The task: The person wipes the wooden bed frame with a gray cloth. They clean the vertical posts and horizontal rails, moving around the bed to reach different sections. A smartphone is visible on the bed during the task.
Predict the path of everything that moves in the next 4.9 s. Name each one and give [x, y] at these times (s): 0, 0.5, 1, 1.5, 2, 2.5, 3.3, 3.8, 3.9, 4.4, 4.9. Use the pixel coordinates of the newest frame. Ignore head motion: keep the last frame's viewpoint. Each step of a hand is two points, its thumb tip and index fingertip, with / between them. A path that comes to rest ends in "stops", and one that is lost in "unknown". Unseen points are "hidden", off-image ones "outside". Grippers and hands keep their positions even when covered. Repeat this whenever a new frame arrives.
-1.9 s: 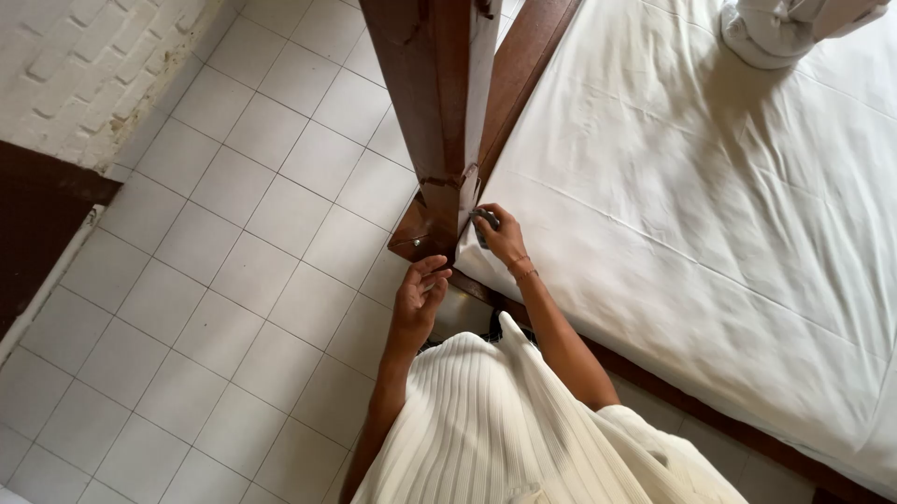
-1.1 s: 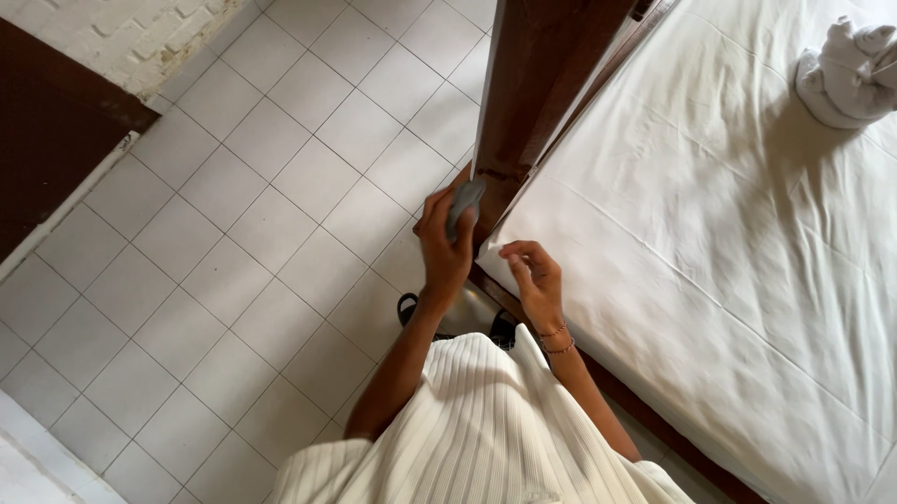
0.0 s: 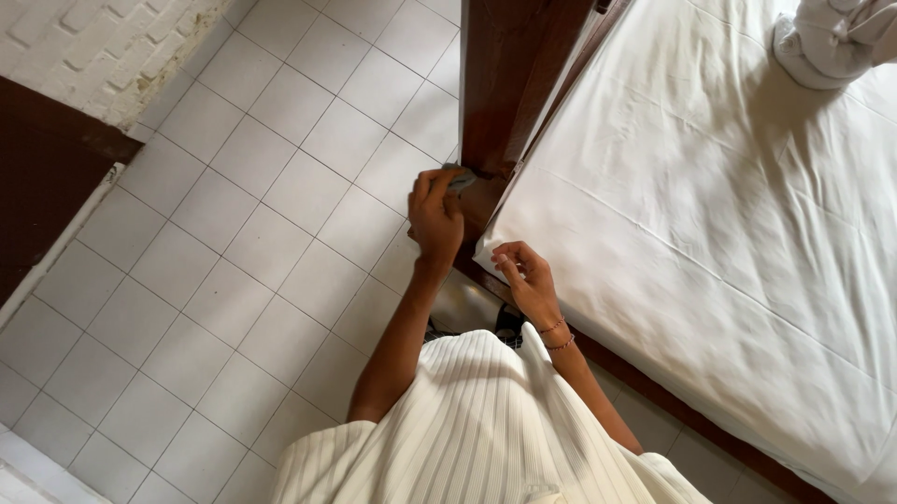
gray cloth: [458, 179] [464, 180] [453, 187] [451, 199] [468, 257] [523, 226] [546, 177] [529, 198] [539, 181] [540, 195] [541, 188]
left hand: [446, 192]/[464, 171] [448, 190]/[469, 174] [444, 185]/[458, 169] [450, 197]/[450, 188] [467, 246]/[457, 238] [487, 261]/[488, 251] [493, 288]/[496, 276] [476, 282]/[482, 272] [477, 276]/[482, 266] [483, 262]/[492, 253] [479, 260]/[490, 251]
right hand: [500, 256]/[493, 251] [494, 262]/[487, 258] [499, 263]/[492, 258] [495, 264]/[487, 261] [495, 268]/[500, 248] [524, 229]/[528, 211] [544, 185]/[549, 156] [525, 202]/[526, 174] [533, 185]/[535, 154] [530, 192]/[534, 171] [531, 177]/[525, 170]

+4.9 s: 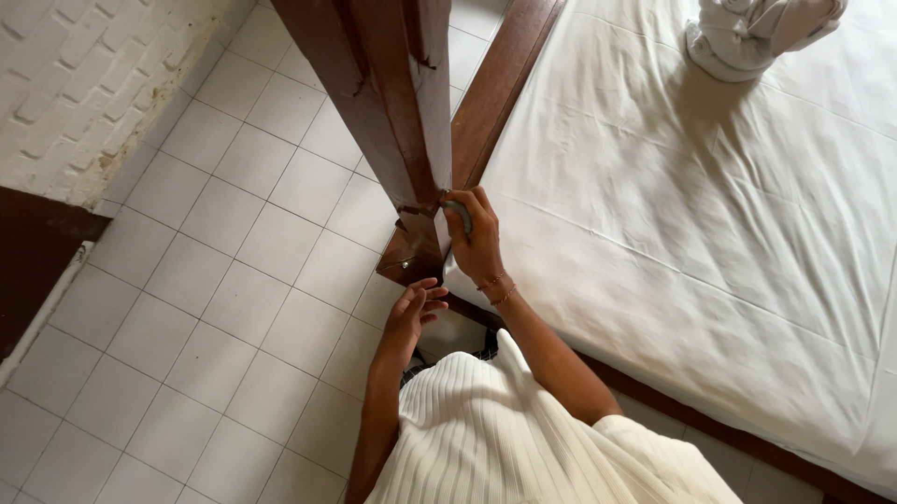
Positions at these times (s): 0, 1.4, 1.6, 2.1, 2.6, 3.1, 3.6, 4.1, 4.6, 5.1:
gray cloth: [460, 214] [402, 195] [388, 134] [398, 148] [415, 208] [397, 155] [420, 138] [455, 174] [497, 273] [506, 345]
left hand: [421, 290]/[434, 280] [407, 285]/[419, 277] [412, 291]/[426, 281] [386, 290]/[399, 276] [349, 295]/[369, 287] [359, 289]/[379, 284] [397, 276]/[413, 270] [459, 276]/[465, 272] [487, 263]/[487, 257] [499, 342]/[505, 337]
right hand: [449, 206]/[441, 200] [402, 214]/[419, 173] [366, 183]/[373, 116] [379, 152]/[367, 136] [412, 218]/[402, 201] [370, 159]/[370, 141] [393, 163]/[460, 107] [461, 169]/[448, 137] [524, 251]/[499, 248] [533, 334]/[533, 332]

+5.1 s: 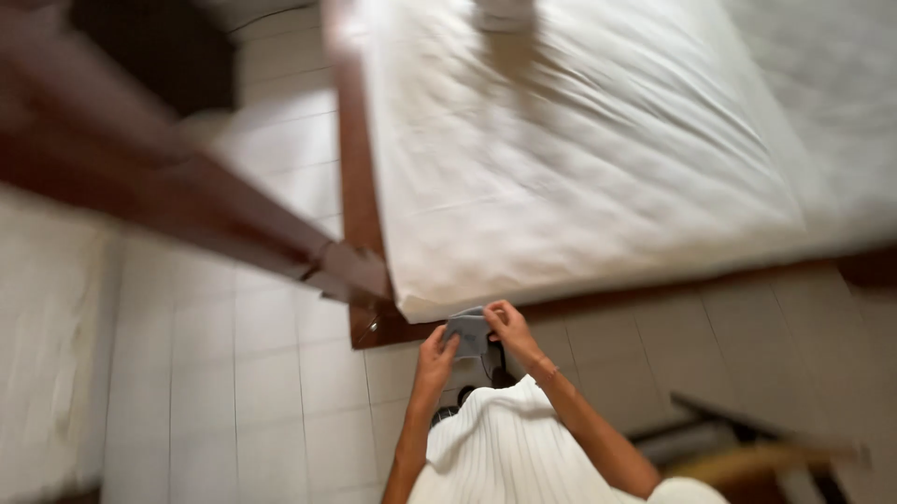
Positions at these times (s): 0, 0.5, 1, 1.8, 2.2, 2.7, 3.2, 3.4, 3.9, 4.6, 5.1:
gray cloth: [468, 333] [565, 396] [753, 363] outside outside outside outside outside outside outside outside
left hand: [458, 335]/[461, 327] [540, 393]/[540, 377] [718, 351]/[716, 359] outside outside outside outside outside outside outside outside
right hand: [484, 310]/[485, 309] [587, 397]/[598, 403] [760, 396]/[771, 397] outside outside outside outside outside outside outside outside

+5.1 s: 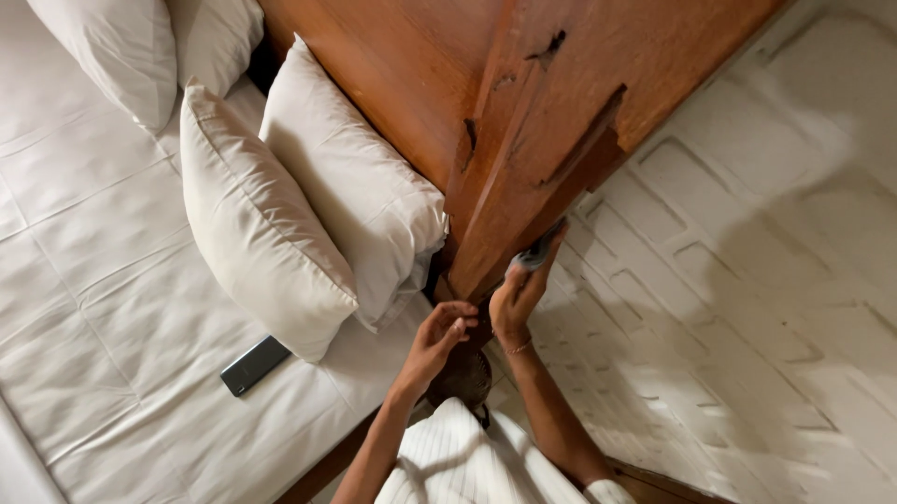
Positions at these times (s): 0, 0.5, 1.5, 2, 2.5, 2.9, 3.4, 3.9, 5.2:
gray cloth: [534, 253] [619, 154] [515, 255] [503, 322] [451, 308] [523, 221] [475, 251] [495, 166] [461, 337]
left hand: [462, 321]/[471, 305] [483, 305]/[470, 270] [474, 309]/[472, 274] [476, 332]/[483, 311] [442, 308]/[442, 284] [537, 257]/[510, 207] [486, 270]/[462, 225] [501, 193]/[482, 121] [456, 332]/[451, 330]
right hand: [525, 263]/[559, 234] [574, 170]/[653, 136] [502, 258]/[516, 251] [523, 325]/[515, 313] [509, 347]/[506, 311] [531, 322]/[524, 314] [527, 309]/[524, 304] [539, 289]/[535, 284] [458, 336]/[464, 328]

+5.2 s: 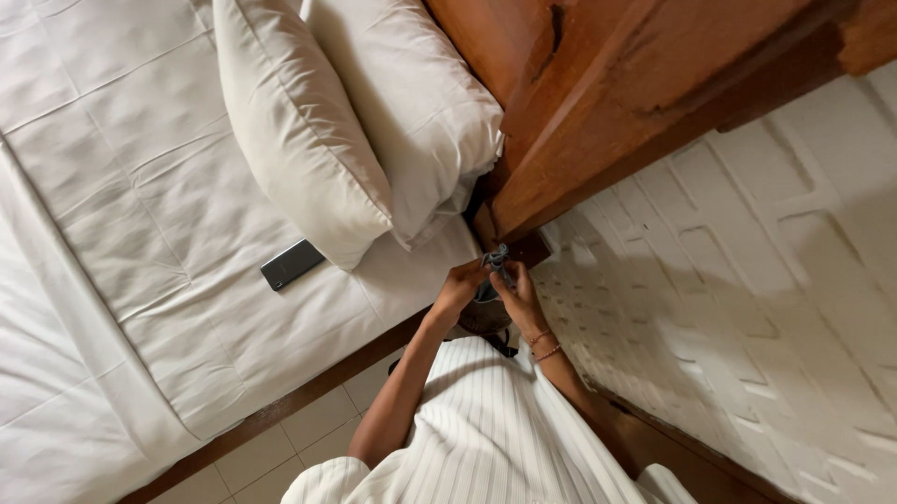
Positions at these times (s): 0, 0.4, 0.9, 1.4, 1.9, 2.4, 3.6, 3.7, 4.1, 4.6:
gray cloth: [495, 270] [492, 255] [516, 266] [520, 284] [536, 280] [538, 291] [574, 273] [599, 249] [568, 216] [589, 247]
left hand: [491, 266]/[486, 261] [456, 245]/[470, 233] [497, 255]/[514, 241] [453, 253]/[492, 262] [493, 284]/[475, 244] [511, 288]/[513, 275] [533, 272]/[556, 256] [520, 267]/[540, 249] [505, 258]/[522, 248] [496, 246]/[508, 236]
right hand: [492, 270]/[499, 262] [522, 279]/[531, 267] [502, 298]/[513, 250] [555, 275]/[537, 279] [559, 289]/[577, 256] [564, 299]/[565, 288] [578, 267]/[585, 271] [605, 240]/[611, 242] [571, 202]/[574, 194] [599, 233]/[595, 238]

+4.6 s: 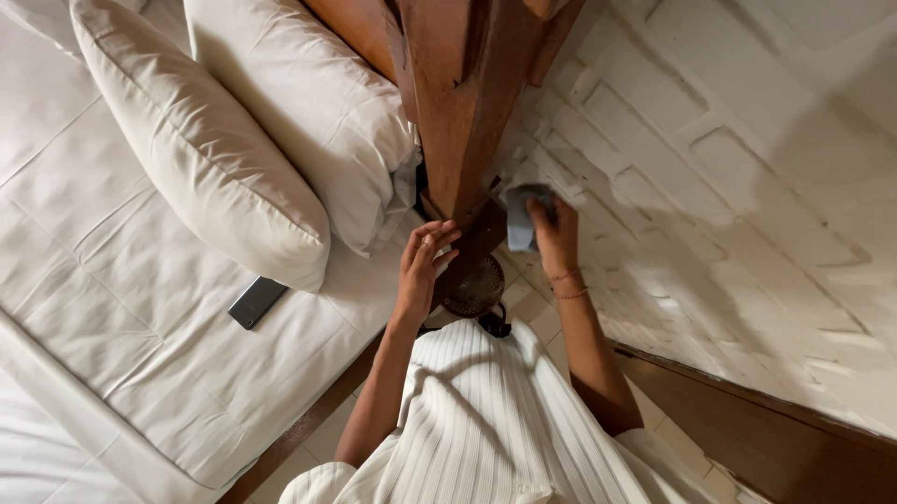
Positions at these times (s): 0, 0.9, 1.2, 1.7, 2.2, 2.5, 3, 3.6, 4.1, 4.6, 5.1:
gray cloth: [526, 214] [489, 214] [477, 225] [480, 219] [486, 223] [475, 223] [468, 266] [471, 247] [453, 248] [455, 248] [496, 271]
left hand: [428, 238]/[441, 224] [424, 248]/[439, 236] [419, 251]/[435, 239] [415, 251]/[431, 239] [412, 252]/[429, 240] [402, 256]/[418, 244] [391, 258]/[407, 245] [374, 266]/[387, 251] [383, 267]/[397, 254] [374, 272]/[390, 257] [378, 275]/[393, 263]
right hand: [531, 198]/[530, 203] [493, 200]/[500, 198] [483, 210]/[492, 217] [489, 202]/[495, 204] [488, 202]/[492, 205] [484, 206]/[492, 207] [468, 253]/[478, 241] [471, 235]/[480, 231] [456, 244]/[449, 229] [461, 245]/[456, 240] [497, 263]/[496, 255]

